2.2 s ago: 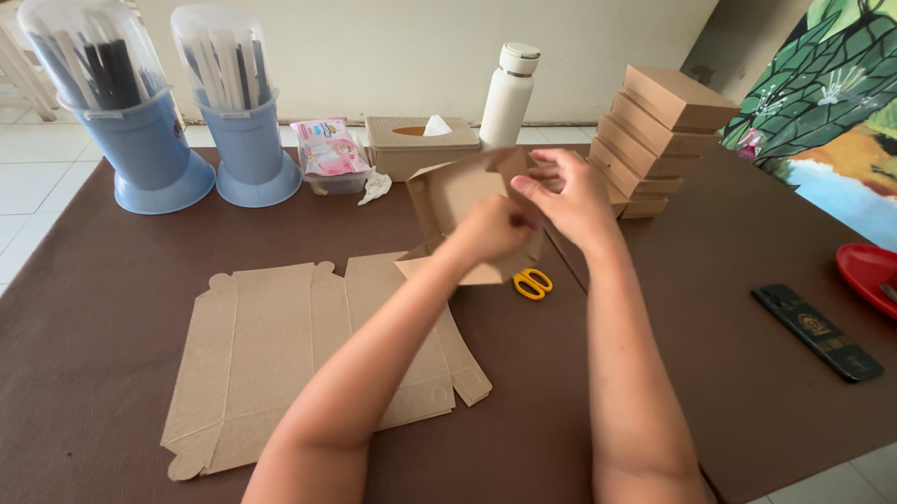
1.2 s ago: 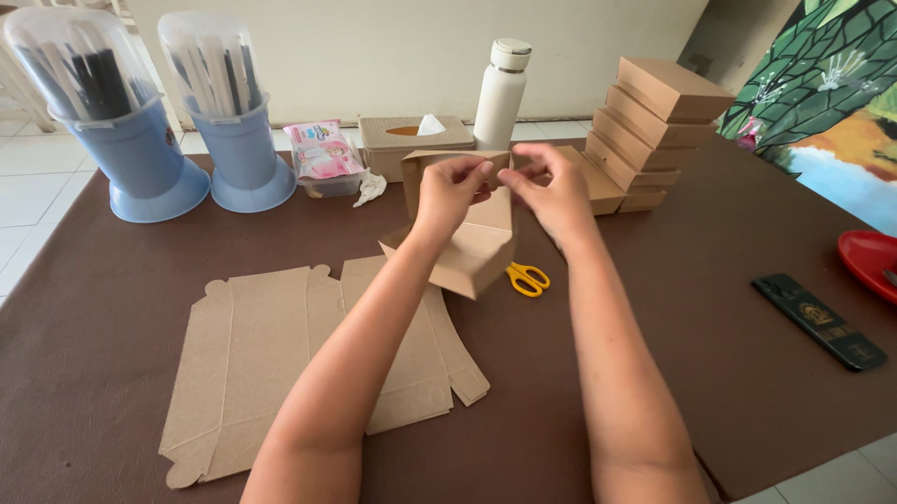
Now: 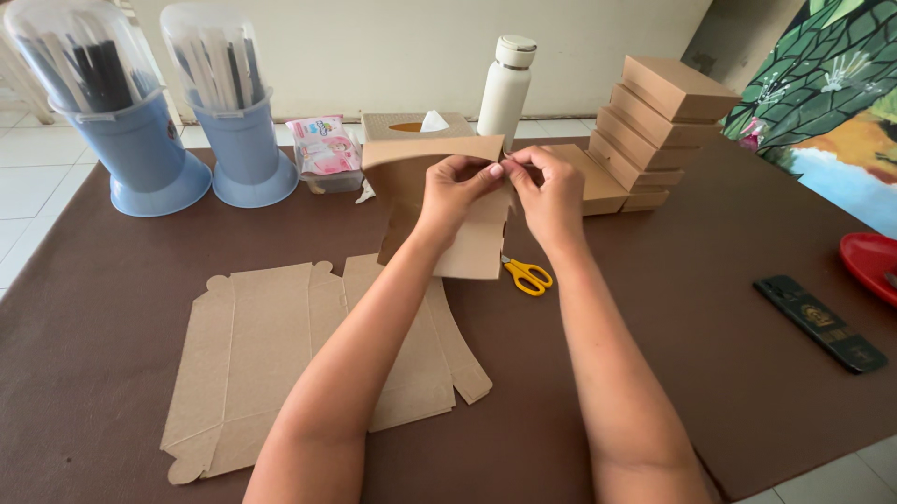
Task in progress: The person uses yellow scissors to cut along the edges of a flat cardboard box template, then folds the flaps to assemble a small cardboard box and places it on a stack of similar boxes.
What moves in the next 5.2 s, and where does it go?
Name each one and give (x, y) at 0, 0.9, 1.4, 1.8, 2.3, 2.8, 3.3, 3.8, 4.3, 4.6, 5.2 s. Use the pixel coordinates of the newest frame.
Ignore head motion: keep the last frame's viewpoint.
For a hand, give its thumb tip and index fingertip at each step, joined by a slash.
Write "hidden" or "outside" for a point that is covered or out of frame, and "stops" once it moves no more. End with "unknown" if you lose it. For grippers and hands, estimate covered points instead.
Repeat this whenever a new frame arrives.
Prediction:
small brown folding cardboard box: (437, 204) (419, 200) (493, 167) (466, 186) (479, 180) (481, 167) (507, 185) (500, 219) (485, 228) (483, 232) (476, 225)
left hand: (495, 168)/(497, 164) (480, 152)/(478, 157) (425, 146)/(375, 126) (430, 174)/(425, 185) (432, 151)/(437, 171) (429, 145)/(425, 168) (508, 183)/(475, 156) (468, 180)/(468, 180) (459, 189)/(457, 193) (460, 186)/(459, 189) (439, 181)/(441, 184)
right hand: (508, 159)/(512, 160) (483, 199)/(498, 157) (545, 170)/(555, 145) (520, 183)/(521, 159) (548, 158)/(537, 156) (522, 150)/(579, 106) (512, 179)/(501, 147) (503, 192)/(501, 178) (498, 193)/(494, 189) (499, 189)/(499, 181) (510, 186)/(506, 188)

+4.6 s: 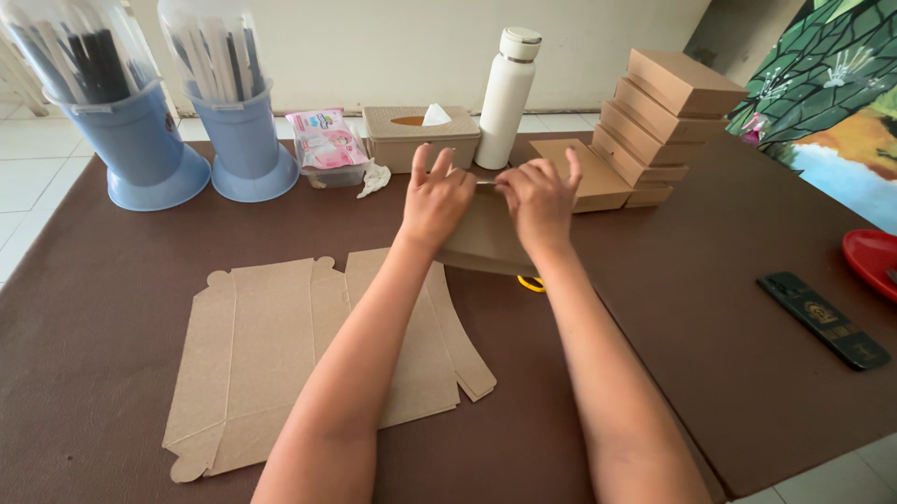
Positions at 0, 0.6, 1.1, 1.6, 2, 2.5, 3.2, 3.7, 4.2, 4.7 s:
small brown folding cardboard box: (485, 227) (477, 220) (466, 219) (461, 219) (459, 214) (470, 215) (523, 197) (480, 202) (503, 188) (477, 187)
left hand: (461, 180)/(460, 183) (440, 176)/(442, 178) (428, 176)/(431, 175) (417, 177)/(420, 181) (407, 178)/(412, 178) (419, 176)/(429, 170) (460, 203)/(416, 186) (501, 240)/(458, 206) (486, 219)/(492, 185) (470, 217)/(468, 181)
right hand: (501, 183)/(501, 176) (512, 180)/(508, 182) (508, 184)/(506, 184) (519, 190)/(514, 186) (517, 188)/(516, 159) (558, 171)/(537, 182) (553, 184)/(608, 152) (507, 219)/(482, 174) (516, 205)/(525, 153) (493, 219)/(485, 173)

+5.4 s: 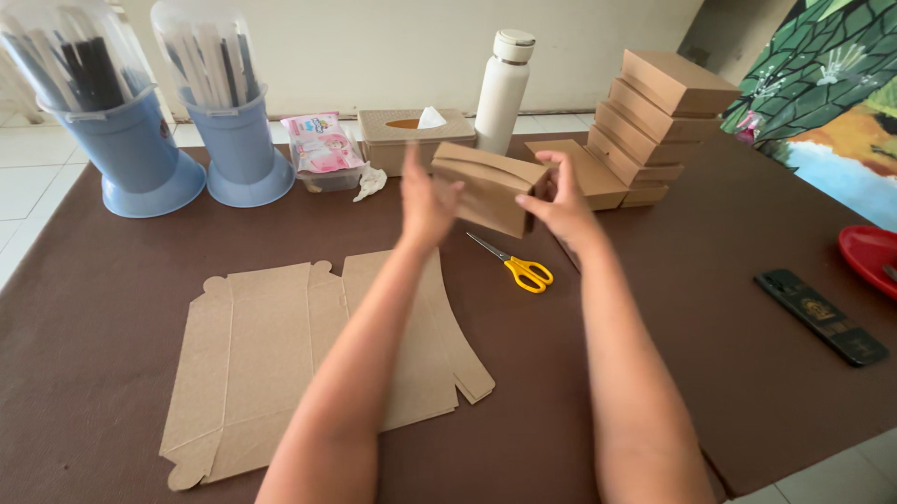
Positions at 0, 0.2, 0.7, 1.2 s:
small brown folding cardboard box: (488, 189) (488, 194) (604, 71) (712, 32)
left hand: (460, 188)/(414, 142) (447, 190)/(420, 149) (456, 212)/(438, 162) (457, 212)/(440, 173)
right hand: (518, 201)/(537, 162) (537, 206)/(541, 168) (623, 128)/(659, 80) (714, 70)/(741, 21)

